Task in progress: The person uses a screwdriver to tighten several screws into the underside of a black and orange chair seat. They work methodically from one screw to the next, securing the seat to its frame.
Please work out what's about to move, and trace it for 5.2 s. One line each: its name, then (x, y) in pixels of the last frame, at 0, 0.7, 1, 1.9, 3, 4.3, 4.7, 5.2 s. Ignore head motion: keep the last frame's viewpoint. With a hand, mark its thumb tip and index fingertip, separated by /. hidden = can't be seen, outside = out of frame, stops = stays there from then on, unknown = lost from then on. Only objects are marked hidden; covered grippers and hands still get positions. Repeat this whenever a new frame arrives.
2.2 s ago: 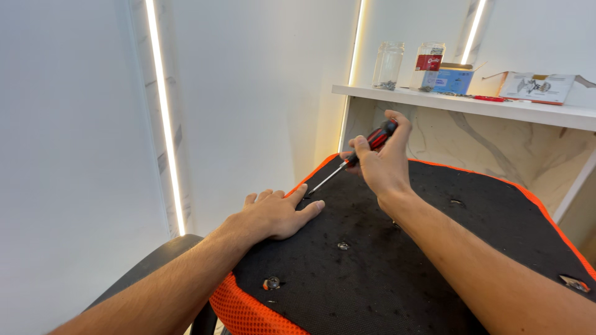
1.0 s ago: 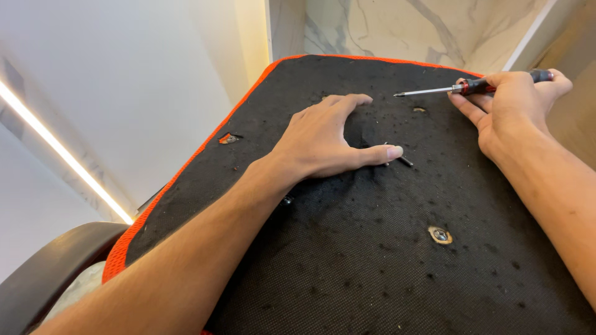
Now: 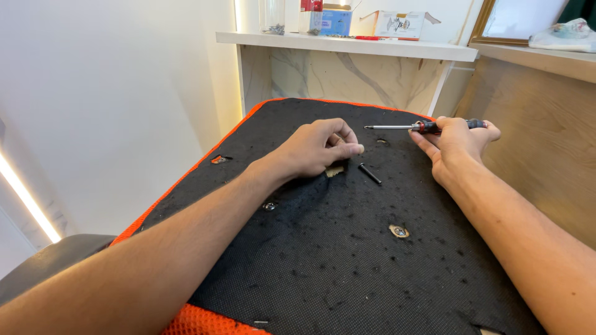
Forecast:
red and black screwdriver: (425, 127) (421, 121) (430, 118) (443, 120) (437, 118) (437, 125) (441, 106) (442, 100)
small metal screw: (359, 153) (335, 125) (338, 117) (374, 125) (372, 125) (372, 131) (379, 136) (375, 140)
left hand: (358, 150)/(350, 148) (344, 132)/(342, 115) (358, 123)/(346, 119) (382, 128)/(374, 121) (381, 137)/(374, 138) (376, 141)/(371, 134) (371, 145)/(374, 141) (375, 147)/(370, 141)
right hand: (440, 126)/(476, 120) (436, 117)/(471, 114) (445, 115)/(490, 105) (460, 117)/(498, 119) (455, 113)/(491, 115) (451, 118)/(506, 111) (447, 101)/(515, 62) (451, 98)/(515, 59)

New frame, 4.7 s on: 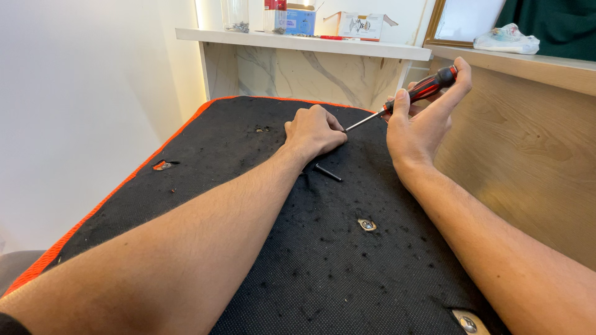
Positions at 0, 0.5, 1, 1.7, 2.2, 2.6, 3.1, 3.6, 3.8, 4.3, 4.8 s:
red and black screwdriver: (399, 101) (399, 96) (383, 97) (347, 79) (346, 78) (355, 78) (342, 78) (341, 80) (342, 81) (348, 84) (352, 82)
small metal screw: (345, 132) (341, 136) (338, 138) (337, 139) (336, 134) (335, 133) (333, 133) (331, 136) stops
left hand: (338, 141)/(340, 137) (341, 143)/(337, 137) (339, 143)/(336, 140) (342, 146)/(335, 137) (342, 145)/(331, 133) stops
right hand: (404, 96)/(459, 60) (407, 94)/(459, 58) (391, 86)/(430, 49) (343, 73)/(351, 17) (337, 70)/(357, 14) (354, 66)/(370, 8) (337, 76)/(351, 16) (331, 75)/(351, 15) (336, 75)/(354, 15) (342, 79)/(364, 27) (347, 74)/(369, 16)

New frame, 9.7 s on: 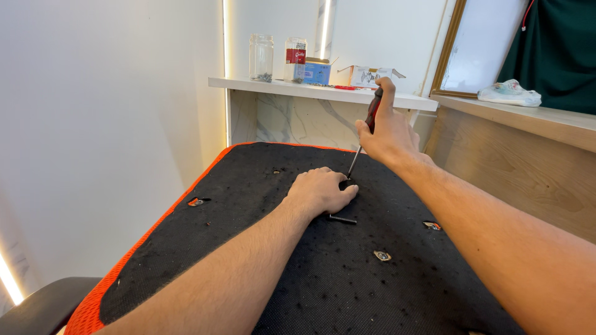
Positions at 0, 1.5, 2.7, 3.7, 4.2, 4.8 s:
right hand: (361, 127)/(383, 83) (366, 125)/(379, 80) (360, 125)/(381, 85) (352, 130)/(363, 84) (356, 123)/(375, 83) (361, 131)/(377, 89)

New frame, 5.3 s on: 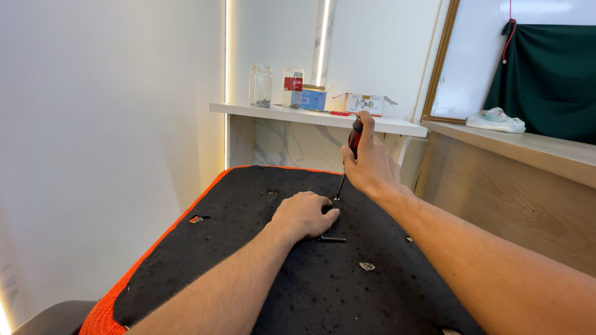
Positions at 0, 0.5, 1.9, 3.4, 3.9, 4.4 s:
right hand: (347, 151)/(362, 115) (353, 154)/(367, 113) (340, 151)/(351, 112) (337, 152)/(346, 115) (346, 154)/(359, 113) (352, 156)/(367, 112)

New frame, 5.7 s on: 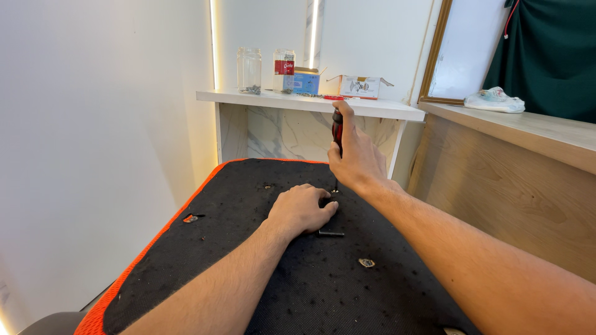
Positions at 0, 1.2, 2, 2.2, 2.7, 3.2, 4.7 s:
red and black screwdriver: (337, 149) (347, 149) (351, 150) (348, 148) (351, 149) (342, 148) (348, 144)
right hand: (335, 146)/(339, 102) (347, 146)/(358, 101) (351, 143)/(368, 103) (344, 139)/(363, 101) (350, 145)/(369, 99) (338, 144)/(351, 101) (342, 130)/(357, 97)

